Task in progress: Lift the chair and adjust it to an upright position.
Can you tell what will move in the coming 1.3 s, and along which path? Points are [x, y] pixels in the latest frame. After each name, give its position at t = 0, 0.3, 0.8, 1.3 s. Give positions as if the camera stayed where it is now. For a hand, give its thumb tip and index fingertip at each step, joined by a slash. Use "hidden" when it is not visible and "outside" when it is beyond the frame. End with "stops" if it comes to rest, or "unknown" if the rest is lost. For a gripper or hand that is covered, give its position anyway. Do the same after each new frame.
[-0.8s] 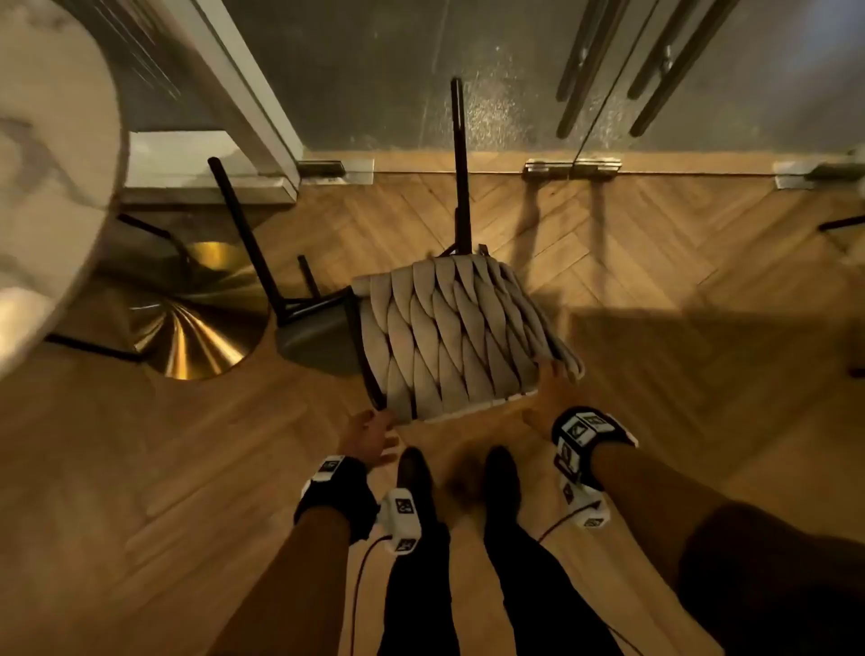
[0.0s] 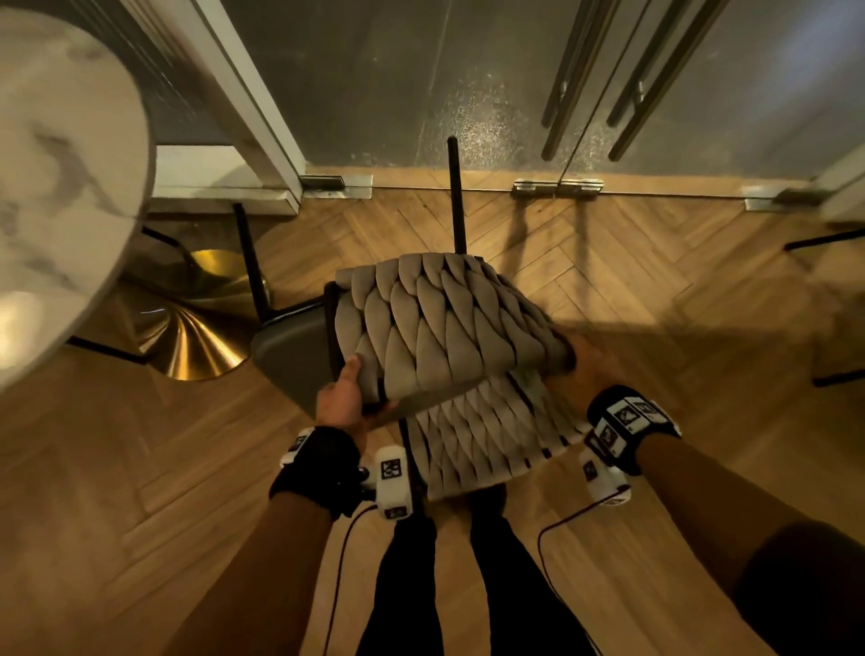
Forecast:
gray chair with woven backrest: [419, 358] [422, 382] [405, 370] [414, 327]
left hand: [360, 355]/[363, 368] [337, 328]/[343, 337] [284, 269]/[304, 283] [377, 551]/[379, 476]
right hand: [531, 365]/[548, 325] [552, 380]/[579, 352] [547, 390]/[556, 391] [548, 309]/[578, 314]

